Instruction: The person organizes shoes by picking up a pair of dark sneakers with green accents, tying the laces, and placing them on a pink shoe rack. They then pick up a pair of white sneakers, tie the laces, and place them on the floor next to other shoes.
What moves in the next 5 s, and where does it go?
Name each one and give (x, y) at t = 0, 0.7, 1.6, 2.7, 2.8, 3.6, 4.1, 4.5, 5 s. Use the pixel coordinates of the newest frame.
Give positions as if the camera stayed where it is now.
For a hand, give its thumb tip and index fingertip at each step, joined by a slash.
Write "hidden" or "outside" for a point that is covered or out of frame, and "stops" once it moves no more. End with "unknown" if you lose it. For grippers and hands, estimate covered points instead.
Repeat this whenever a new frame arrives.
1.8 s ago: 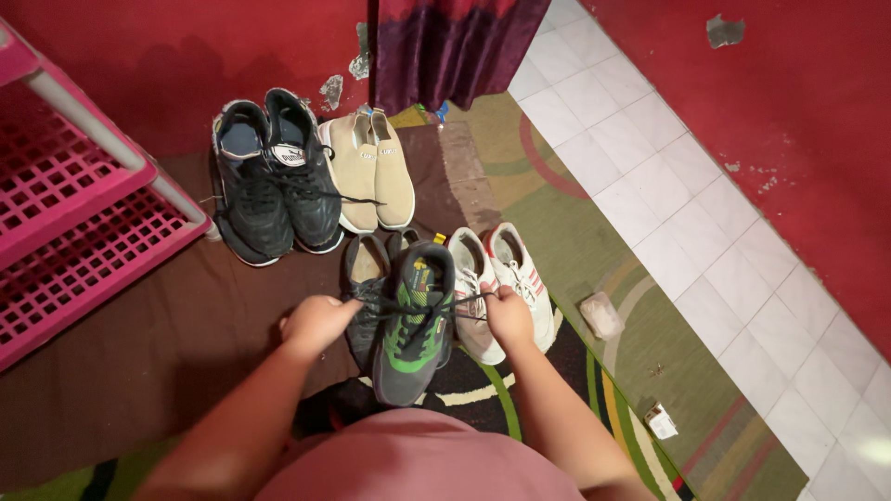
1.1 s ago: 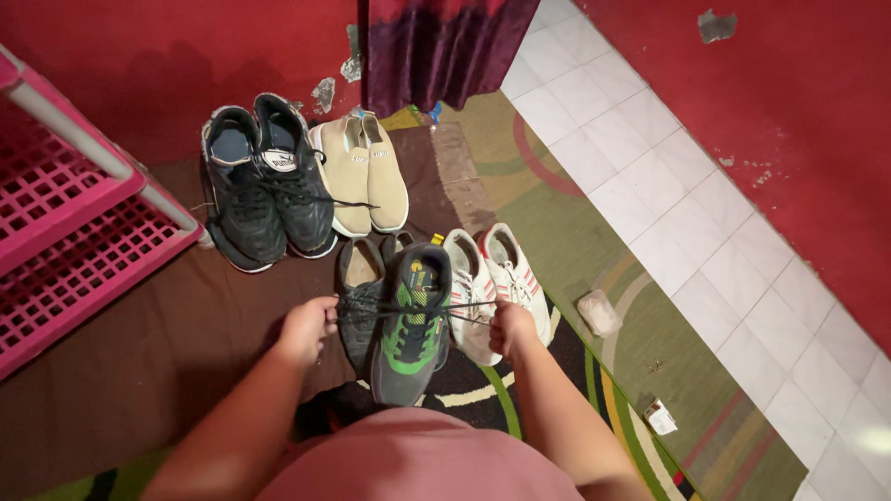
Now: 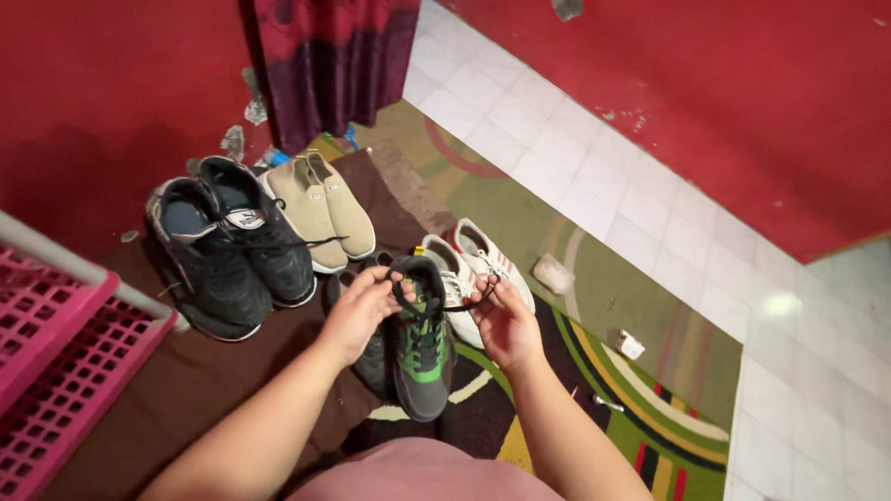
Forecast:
dark gray sneaker with green and purple accents: (422, 338) (439, 357) (436, 350) (421, 335) (420, 336) (402, 349) (401, 346) (407, 340) (410, 345)
left hand: (387, 284)/(398, 279) (437, 342)/(436, 328) (450, 358)/(448, 336) (429, 334)/(424, 342) (417, 334)/(413, 343) (368, 347)/(367, 349) (411, 354)/(389, 352) (410, 349)/(396, 341) (428, 349)/(405, 321)
right hand: (501, 286)/(493, 280) (474, 346)/(469, 339) (458, 345)/(456, 336) (446, 324)/(436, 328) (450, 323)/(442, 326) (429, 339)/(437, 330) (419, 345)/(430, 346) (414, 367)/(428, 374) (444, 362)/(461, 364)

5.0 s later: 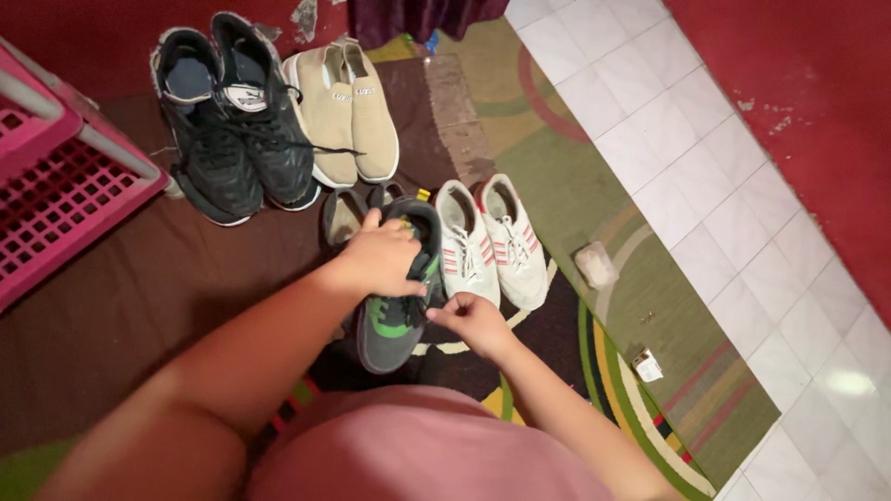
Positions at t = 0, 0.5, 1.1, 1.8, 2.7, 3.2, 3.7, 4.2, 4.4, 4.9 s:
dark gray sneaker with green and purple accents: (401, 287) (386, 287) (354, 360) outside outside outside (572, 500) outside outside outside
left hand: (417, 298)/(405, 260) (384, 296)/(385, 272) (359, 342)/(325, 339) outside outside outside outside outside outside outside
right hand: (431, 316)/(449, 324) (464, 314)/(472, 319) (426, 276)/(449, 196) outside outside outside/(625, 473) (637, 477)/(594, 415) outside/(573, 458) outside outside

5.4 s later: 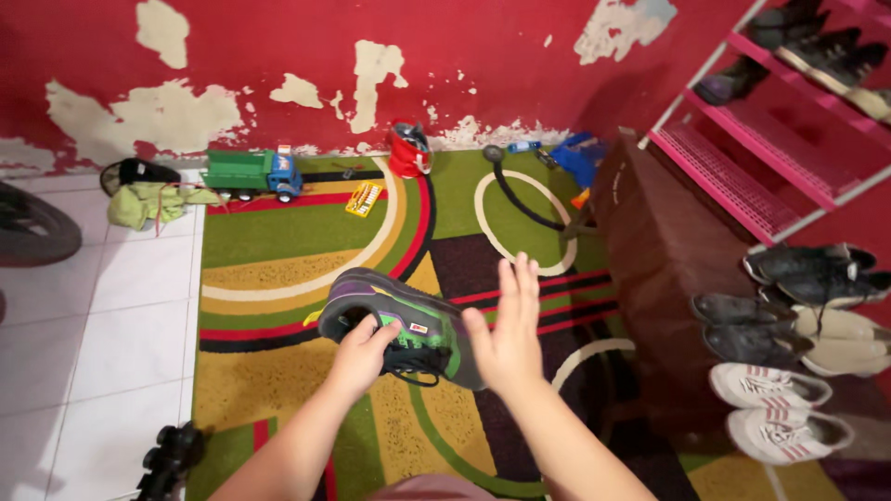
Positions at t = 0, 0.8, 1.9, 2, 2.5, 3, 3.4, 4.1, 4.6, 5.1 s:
dark gray sneaker with green and purple accents: (402, 330) (289, 342) (312, 346) (338, 362) (445, 442) (516, 455) (504, 449) (532, 494) (539, 486) (499, 422)
left hand: (395, 324)/(403, 319) (295, 338)/(307, 334) (316, 394)/(303, 388) (333, 415)/(323, 406) (389, 477)/(392, 459) (487, 382)/(517, 417) (510, 405)/(513, 415) (536, 423)/(524, 435) (539, 464)/(528, 466) (479, 388)/(471, 400)
right hand: (463, 317)/(503, 266) (300, 365)/(311, 293) (352, 373)/(394, 300) (359, 379)/(402, 298) (445, 472)/(481, 387) (502, 492)/(570, 413) (598, 457)/(671, 408) (606, 484)/(644, 441) (661, 473)/(680, 429) (581, 388)/(596, 368)

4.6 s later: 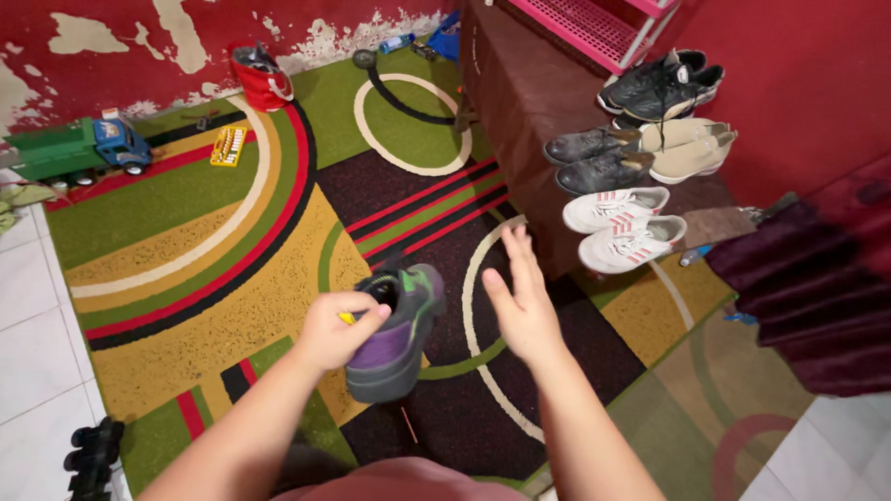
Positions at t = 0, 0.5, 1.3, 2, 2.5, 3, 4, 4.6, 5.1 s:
dark gray sneaker with green and purple accents: (394, 331) (335, 288) (245, 200) (324, 129) (394, 108) (421, 68) (389, 38) (367, 37) (368, 48)
left hand: (387, 313)/(382, 319) (302, 263)/(302, 277) (221, 179)/(220, 191) (273, 98)/(271, 108) (357, 77)/(366, 112) (382, 31)/(399, 53) (359, 22)/(368, 38) (373, 33)/(370, 40) (370, 38)/(376, 50)
right hand: (486, 278)/(504, 237) (424, 237)/(443, 217) (288, 186)/(310, 135) (397, 91)/(361, 102) (438, 81)/(444, 80) (456, 53)/(483, 47) (336, 43)/outside outside (384, 26)/(377, 6)

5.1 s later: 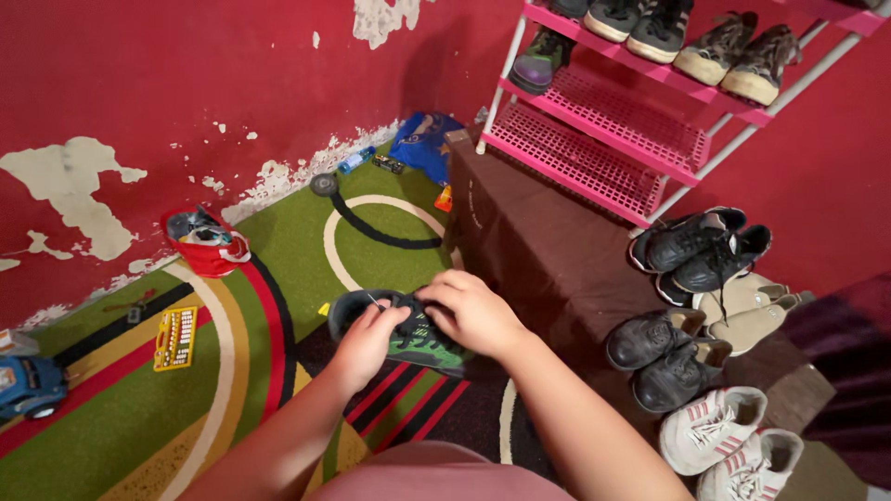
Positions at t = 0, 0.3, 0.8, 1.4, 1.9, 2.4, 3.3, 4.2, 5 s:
dark gray sneaker with green and purple accents: (406, 334) (411, 334) (412, 318) (445, 322) (476, 322) (458, 322) (366, 306) (347, 270) (559, 267)
left hand: (402, 308)/(407, 310) (401, 306)/(403, 308) (425, 305)/(417, 307) (451, 314)/(434, 309) (481, 318)/(472, 311) (470, 311)/(462, 311) (341, 303)/(339, 286) (354, 261)/(361, 265) (545, 248)/(540, 248)
right hand: (431, 313)/(418, 292) (434, 309)/(415, 288) (466, 322)/(457, 297) (517, 334)/(539, 298) (520, 381)/(548, 316) (497, 365)/(527, 301) (421, 338)/(427, 315) (354, 316)/(371, 251) (628, 286)/(600, 293)

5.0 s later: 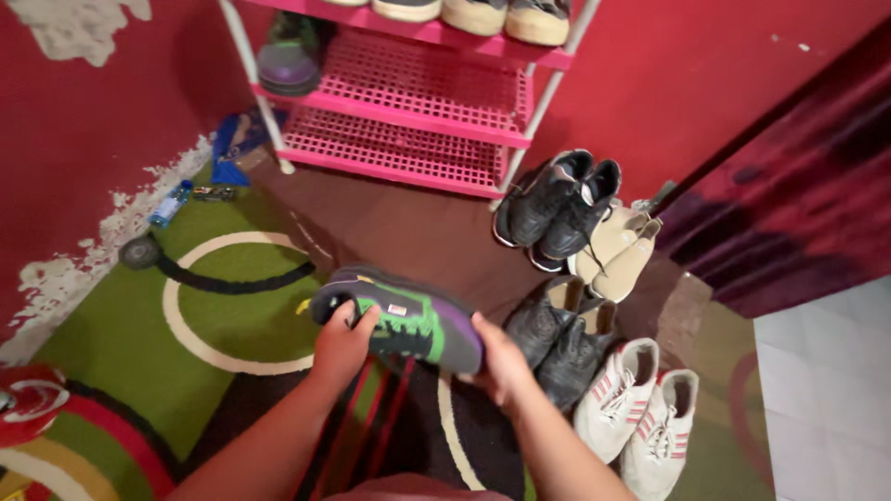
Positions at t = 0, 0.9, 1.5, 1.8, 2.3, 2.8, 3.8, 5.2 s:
dark gray sneaker with green and purple accents: (401, 321) (460, 228) (461, 237) (469, 219) (473, 220) (493, 227) (481, 175) (477, 227)
left hand: (374, 310)/(374, 305) (425, 254)/(415, 243) (482, 194)/(480, 171) (482, 177)/(488, 151) (500, 162)/(500, 140) (497, 159)/(503, 148) (384, 201)/(394, 213) (380, 194)/(405, 195)
right hand: (480, 317)/(458, 327) (463, 218)/(489, 191) (452, 234)/(478, 189) (485, 215)/(520, 182) (466, 228)/(497, 173) (486, 227)/(513, 190) (520, 193)/(538, 162) (543, 246)/(513, 254)

